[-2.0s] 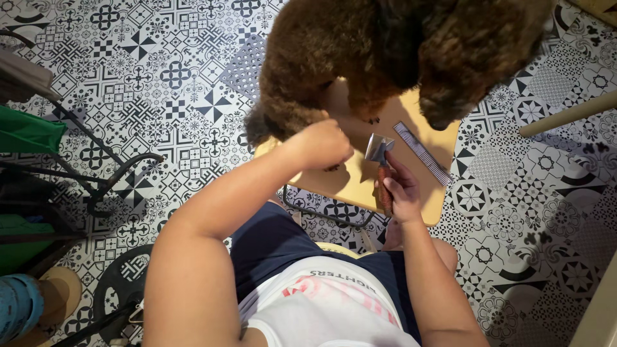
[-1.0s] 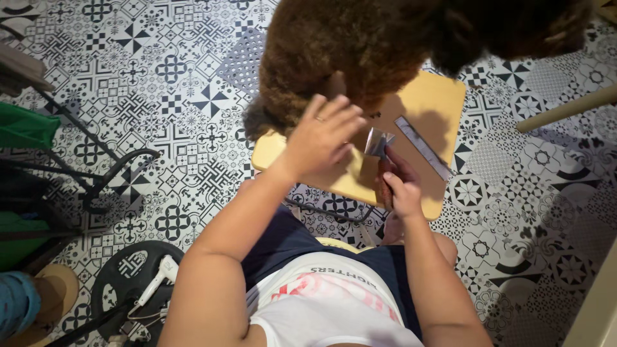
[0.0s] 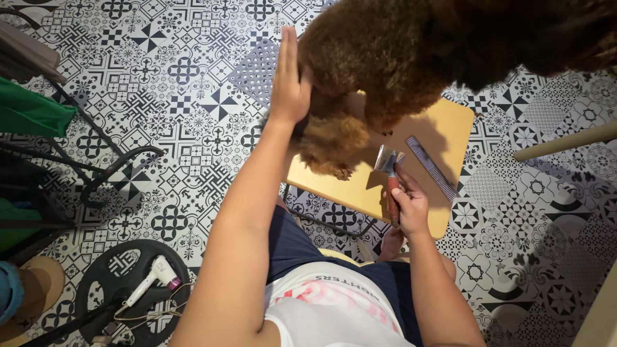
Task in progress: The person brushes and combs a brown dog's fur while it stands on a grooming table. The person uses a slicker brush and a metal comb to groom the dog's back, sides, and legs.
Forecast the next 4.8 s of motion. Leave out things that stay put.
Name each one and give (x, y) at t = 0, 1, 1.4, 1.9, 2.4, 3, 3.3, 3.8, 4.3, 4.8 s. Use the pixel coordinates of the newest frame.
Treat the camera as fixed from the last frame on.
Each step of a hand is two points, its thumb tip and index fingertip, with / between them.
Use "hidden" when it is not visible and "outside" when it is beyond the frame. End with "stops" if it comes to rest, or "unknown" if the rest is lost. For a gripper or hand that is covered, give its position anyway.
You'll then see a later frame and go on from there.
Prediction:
slicker brush with wooden handle: (391, 177) (392, 179) (391, 179) (394, 178) (394, 181) (392, 172) (323, 137) (343, 158) (365, 162) (347, 148)
left hand: (309, 65)/(290, 30) (296, 76)/(291, 65) (356, 17)/(347, 9) (547, 32)/outside (349, 70)/(326, 37) (346, 156)/(338, 135) (350, 199)/(350, 185) (321, 134)/(327, 114) (361, 172)/(366, 151) (335, 202)/(334, 191)
right hand: (394, 191)/(397, 167) (394, 192)/(396, 169) (394, 193)/(397, 169) (396, 194)/(399, 170) (396, 195)/(399, 170) (393, 188)/(399, 162) (328, 165)/(324, 138) (343, 180)/(344, 157) (368, 188)/(367, 159) (348, 171)/(349, 148)

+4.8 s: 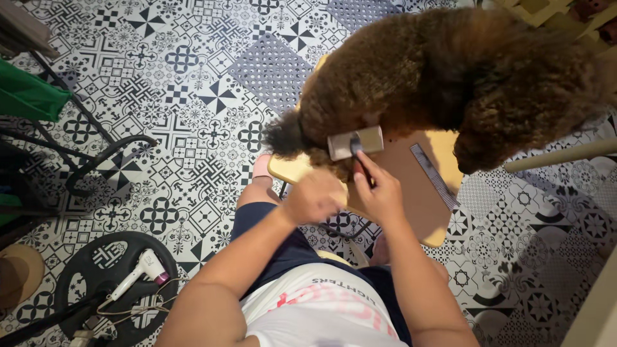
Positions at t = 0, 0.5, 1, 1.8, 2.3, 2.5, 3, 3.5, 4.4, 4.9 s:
slicker brush with wooden handle: (358, 153) (383, 178) (368, 89) (319, 118) (430, 61) (377, 99) (319, 183) (373, 180) (354, 188) (316, 180)
left hand: (343, 205)/(344, 194) (348, 71)/(351, 49) (312, 146)/(308, 122) (303, 137)/(304, 125) (311, 145)/(310, 121) (309, 143)/(312, 126) (300, 142)/(299, 127) (265, 133)/(266, 111) (226, 139)/(225, 142) (314, 197)/(333, 197)
right hand: (357, 176)/(359, 153) (385, 201)/(381, 181) (353, 146)/(370, 108) (275, 152)/(283, 135) (352, 110)/(377, 105) (330, 135)/(347, 142) (305, 230)/(318, 233) (349, 223)/(362, 227) (337, 233)/(349, 233) (305, 236)/(318, 229)

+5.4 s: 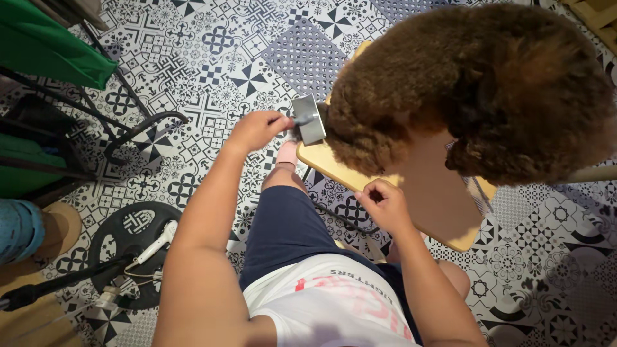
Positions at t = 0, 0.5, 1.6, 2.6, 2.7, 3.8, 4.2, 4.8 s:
slicker brush with wooden handle: (299, 120) (277, 92) (382, 95) (472, 86) (442, 51) (400, 31) (402, 59) (357, 111)
left hand: (286, 123)/(287, 125) (269, 109)/(272, 109) (375, 110)/(368, 97) (451, 97)/(444, 96) (427, 66)/(418, 61) (380, 44)/(374, 36) (380, 69)/(381, 58) (350, 122)/(343, 113)
right hand: (358, 195)/(366, 197) (361, 198)/(368, 200) (367, 198)/(373, 201) (371, 198)/(378, 198) (371, 199)/(377, 200) (369, 199)/(373, 200) stops

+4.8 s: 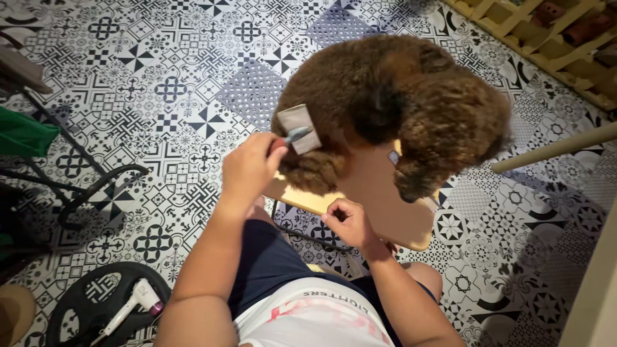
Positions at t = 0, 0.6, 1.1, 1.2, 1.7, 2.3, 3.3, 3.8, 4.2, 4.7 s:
slicker brush with wooden handle: (290, 137) (352, 127) (388, 89) (402, 81) (330, 112) (371, 140) (270, 140) (385, 110) (340, 190) (378, 188)
metal comb: (409, 177) (409, 177) (409, 177) (409, 177) (409, 177) (409, 177) (409, 177) (409, 177) (419, 174) (425, 177)
left hand: (286, 148)/(279, 141) (340, 133)/(338, 127) (365, 97)/(368, 92) (380, 91)/(381, 88) (318, 122)/(312, 113) (365, 152)/(359, 144) (272, 143)/(264, 135) (375, 123)/(374, 110) (328, 195)/(329, 184) (372, 200)/(373, 186)
right hand: (324, 217)/(329, 217) (327, 215)/(332, 215) (325, 215)/(332, 215) (326, 215)/(332, 215) (326, 216)/(332, 216) (325, 218)/(332, 217) (330, 217)/(336, 217) (332, 212)/(338, 213) (420, 196)/(431, 181) (423, 195)/(429, 196)

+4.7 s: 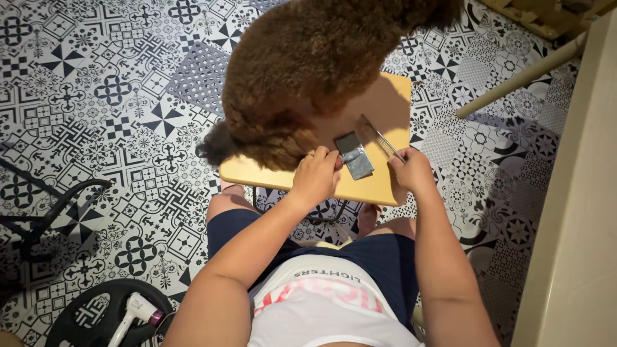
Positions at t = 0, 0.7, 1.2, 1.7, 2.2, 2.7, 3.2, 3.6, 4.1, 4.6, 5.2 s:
slicker brush with wooden handle: (345, 160) (317, 163) stops
metal comb: (383, 141) (385, 136) (389, 134) (374, 141) (373, 153) (378, 135) (396, 146) (368, 145) (378, 140) (325, 135) (295, 138)
left hand: (341, 172)/(340, 158) (342, 135)/(334, 136) (343, 135)/(336, 137) (329, 138)/(322, 142) (332, 152)/(327, 153) (323, 141)/(321, 145) (353, 154)/(346, 129) (367, 151)/(365, 144) (387, 146)/(377, 140) (345, 129)/(342, 121) (319, 189)/(308, 176)
right hand: (390, 159)/(397, 159) (403, 144)/(399, 141) (403, 154)/(405, 139) (396, 149)/(395, 149) (412, 151)/(411, 148) (432, 143)/(427, 146) (352, 158)/(350, 157) (342, 166)/(341, 158) (328, 176)/(331, 157) (438, 158)/(453, 142) (324, 188)/(320, 156)

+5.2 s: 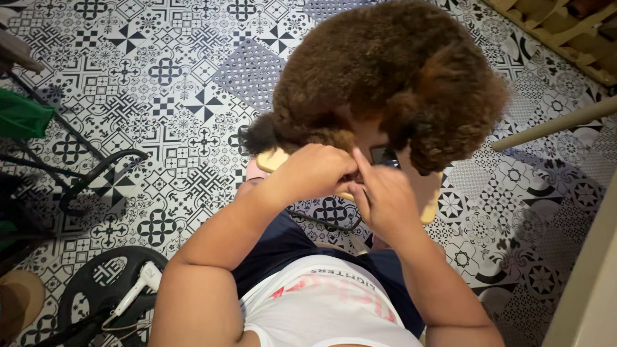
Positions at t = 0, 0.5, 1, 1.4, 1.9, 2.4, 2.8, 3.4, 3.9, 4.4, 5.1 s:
metal comb: (363, 136) (342, 138) (342, 139) (345, 134) (334, 162) (370, 144) (358, 141) (335, 145) (339, 142) (344, 146) (333, 173)
left hand: (357, 191)/(347, 177) (342, 126)/(350, 123) (344, 132)/(345, 128) (341, 120)/(343, 120) (352, 109)/(347, 111) (315, 170)/(322, 159) (326, 145)/(344, 129) (347, 127)/(339, 129) (347, 122)/(337, 124) (347, 120)/(339, 123) (345, 116)/(334, 118)
right hand: (360, 191)/(363, 159) (364, 148)/(355, 131) (356, 146)/(353, 137) (362, 142)/(363, 131) (355, 158)/(355, 151) (384, 148)/(387, 138) (373, 150)/(378, 142) (351, 149)/(351, 140) (352, 143)/(359, 141) (357, 148)/(365, 145) (344, 170)/(355, 166)

